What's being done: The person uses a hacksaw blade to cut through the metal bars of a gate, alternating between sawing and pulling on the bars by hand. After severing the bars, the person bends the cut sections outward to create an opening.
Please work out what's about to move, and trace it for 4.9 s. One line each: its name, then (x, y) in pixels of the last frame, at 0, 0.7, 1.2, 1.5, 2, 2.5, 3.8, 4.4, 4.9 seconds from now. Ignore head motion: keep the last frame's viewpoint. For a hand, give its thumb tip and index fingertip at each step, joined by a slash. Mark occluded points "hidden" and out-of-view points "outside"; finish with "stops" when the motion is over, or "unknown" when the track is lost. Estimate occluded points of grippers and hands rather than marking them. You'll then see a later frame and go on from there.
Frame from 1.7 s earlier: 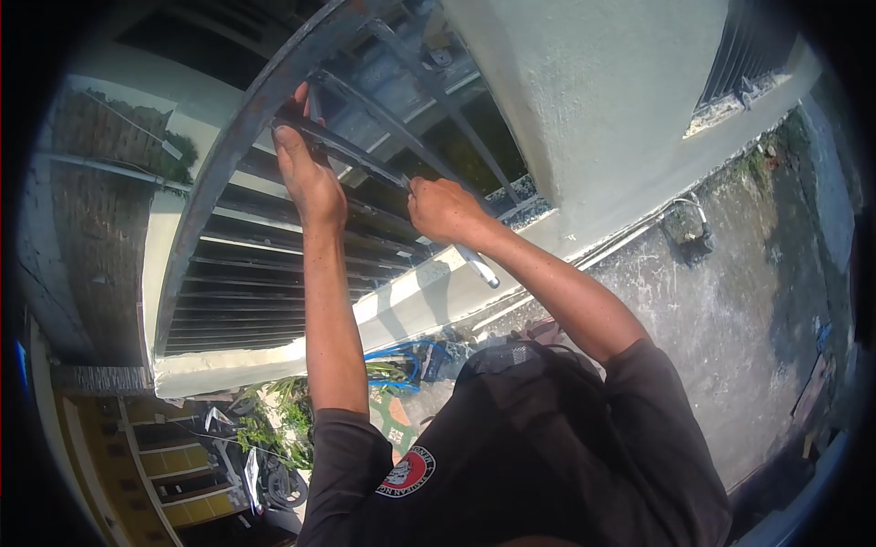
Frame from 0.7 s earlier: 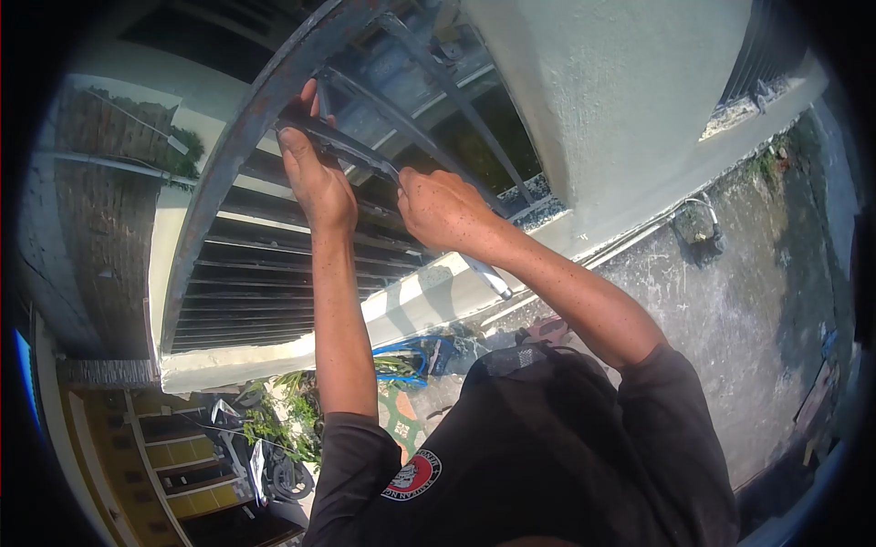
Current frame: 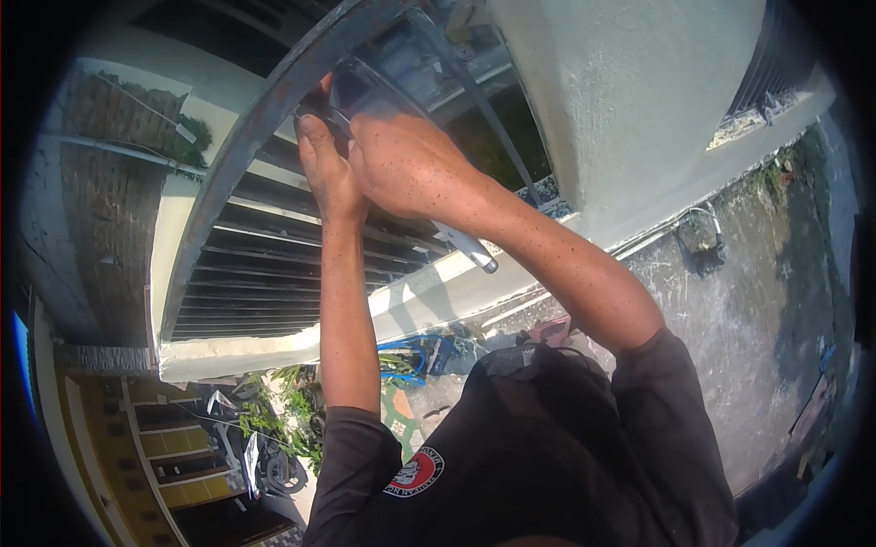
metal blade tool with a silver-white handle: (418, 202) (411, 185) (426, 195) (423, 193) (417, 202) (417, 204) (418, 203) (443, 211) (457, 187)
left hand: (306, 114)/(329, 78) (298, 118)/(320, 87) (295, 117)/(315, 86) (298, 115)/(316, 85) (299, 113)/(320, 86) (308, 115)/(319, 83) (301, 121)/(320, 81) (296, 126)/(324, 89) (295, 138)/(324, 101)
right hand: (362, 150)/(377, 154) (360, 145)/(370, 145) (382, 158)/(390, 157) (371, 158)/(384, 156) (370, 157)/(380, 159) (381, 160)/(386, 159) (375, 155)/(385, 159) (411, 180)/(420, 168) (461, 193)/(458, 179)

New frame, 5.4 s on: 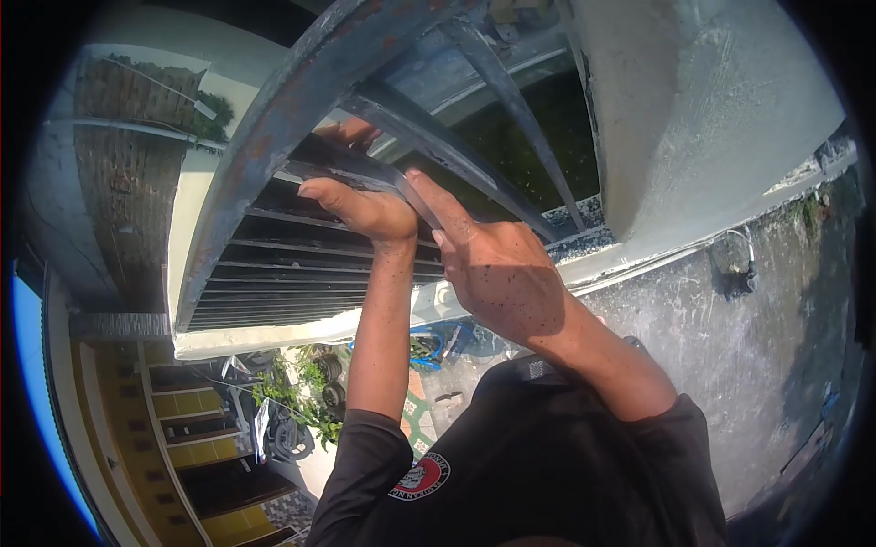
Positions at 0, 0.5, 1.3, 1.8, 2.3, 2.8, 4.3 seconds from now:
metal blade tool with a silver-white handle: (435, 223) (430, 217) (422, 208) (417, 203) (412, 202) (406, 201) hidden
right hand: (448, 243)/(426, 170) (454, 266)/(427, 182) (437, 263)/(405, 179) (445, 259)/(406, 181) (437, 257)/(392, 176) (435, 238)/(398, 160) (421, 268)/(405, 180)

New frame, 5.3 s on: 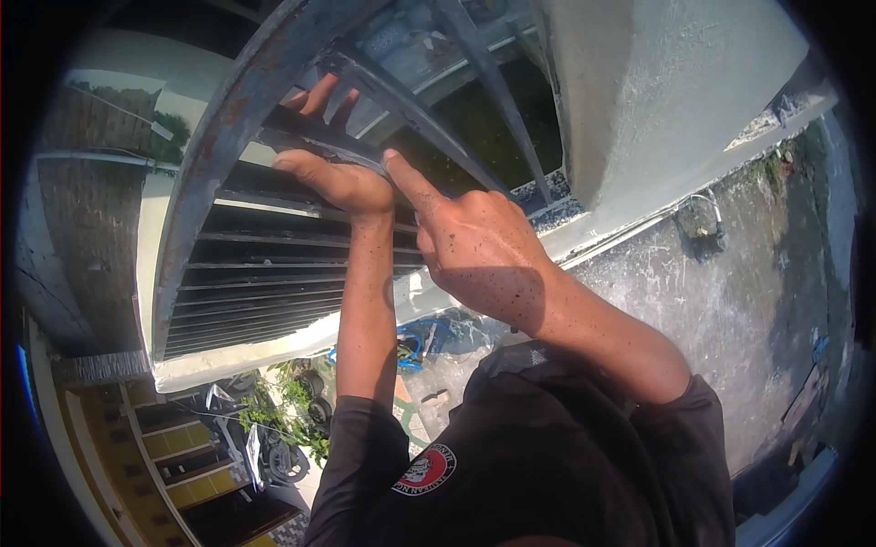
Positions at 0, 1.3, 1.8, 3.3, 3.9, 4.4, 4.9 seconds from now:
metal blade tool with a silver-white handle: hidden hidden hidden (481, 54) (483, 113) (483, 128) (485, 112)
left hand: (267, 169)/(297, 93) (268, 167)/(295, 96) (270, 168)/(292, 94) (377, 63)/(355, 24) (463, 104)/(374, 50) (452, 131)/(372, 69) (461, 114)/(398, 64)
right hand: (433, 232)/(404, 161) (449, 231)/(425, 161) (478, 234)/(460, 185) (468, 72)/(501, 58) (484, 123)/(497, 104) (493, 127)/(512, 119) (491, 129)/(508, 123)

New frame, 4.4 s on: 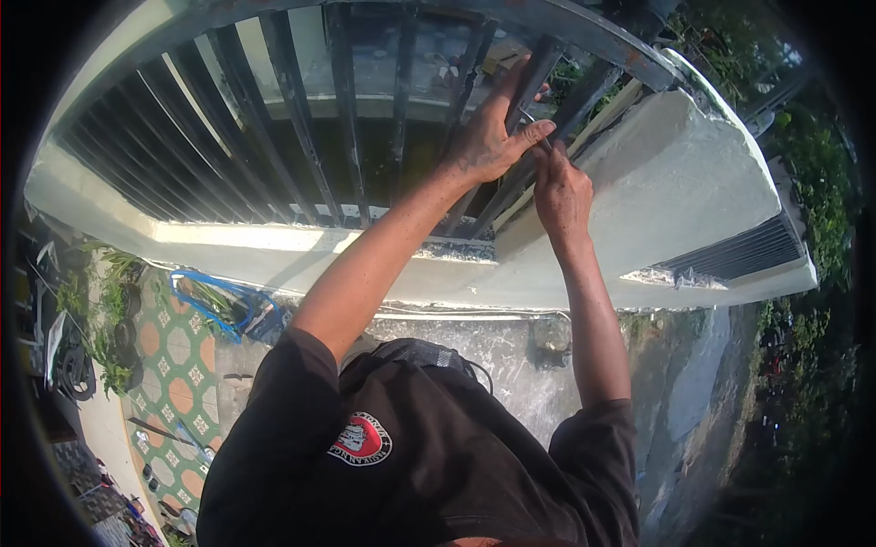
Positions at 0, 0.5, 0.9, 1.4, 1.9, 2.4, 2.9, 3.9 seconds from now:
metal blade tool with a silver-white handle: (546, 142) (549, 136) (544, 149) (546, 143) (535, 153) (577, 114) (567, 123) (554, 120)
left hand: (559, 128)/(530, 62) (555, 125)/(531, 72) (554, 131)/(531, 86) (557, 133)/(530, 89) (540, 130)/(511, 95) (590, 95)/(556, 46) (580, 105)/(550, 51) (552, 115)/(519, 65)
right hand: (539, 148)/(550, 152) (535, 148)/(545, 153) (536, 152)/(547, 157) (536, 150)/(542, 150) (527, 159)/(542, 170) (564, 116)/(575, 122) (554, 125)/(565, 137) (546, 148)/(554, 107)

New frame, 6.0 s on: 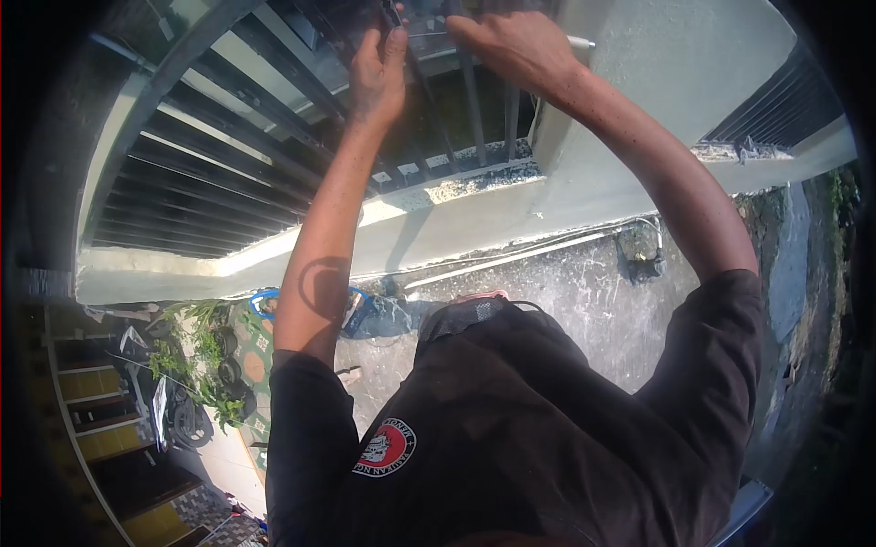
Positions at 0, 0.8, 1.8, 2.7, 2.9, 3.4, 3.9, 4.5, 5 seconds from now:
metal blade tool with a silver-white handle: (500, 37) (503, 78) (503, 145) (497, 180) (493, 183) (501, 117) outside (495, 38) (501, 68)
left hand: (401, 30)/(396, 9) (426, 66)/(418, 51) (447, 138)/(441, 140) (452, 164)/(447, 156) (454, 162)/(446, 147) (413, 89)/(395, 71) outside (432, 20)/outside (438, 60)/(400, 23)
right hand: (487, 36)/(470, 15) (483, 76)/(476, 66) (488, 144)/(483, 140) (480, 176)/(481, 174) (478, 178)/(479, 177) (491, 122)/(490, 113) outside (465, 39)/(473, 30) (478, 70)/(474, 59)

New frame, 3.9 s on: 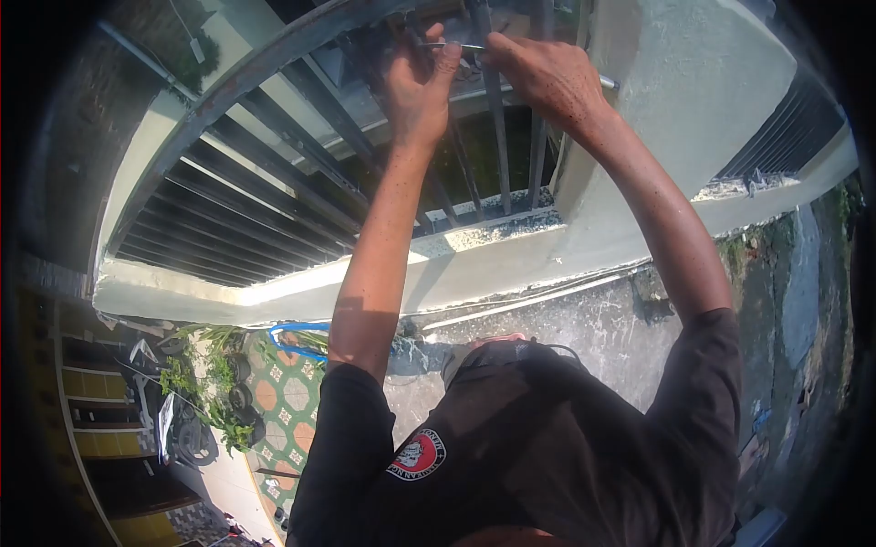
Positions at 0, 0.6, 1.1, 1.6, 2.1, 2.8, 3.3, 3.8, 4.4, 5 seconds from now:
metal blade tool with a silver-white handle: (523, 57) (527, 99) (530, 125) (531, 95) (528, 126) (528, 106) (529, 122) (530, 135) (529, 124) (528, 96)
left hand: (456, 42)/(442, 29) (472, 81)/(439, 49) (474, 117)/(438, 78) (468, 87)/(439, 55) (478, 108)/(446, 72) (477, 94)/(444, 57) (478, 114)/(443, 75) (481, 117)/(443, 80) (480, 104)/(440, 69) (468, 79)/(431, 49)
right hand: (491, 59)/(495, 48) (500, 98)/(506, 89) (509, 127)/(505, 116) (499, 96)/(499, 82) (509, 124)/(505, 115) (502, 105)/(501, 93) (507, 125)/(506, 115) (505, 131)/(508, 121) (505, 120)/(510, 114) (506, 100)/(503, 89)

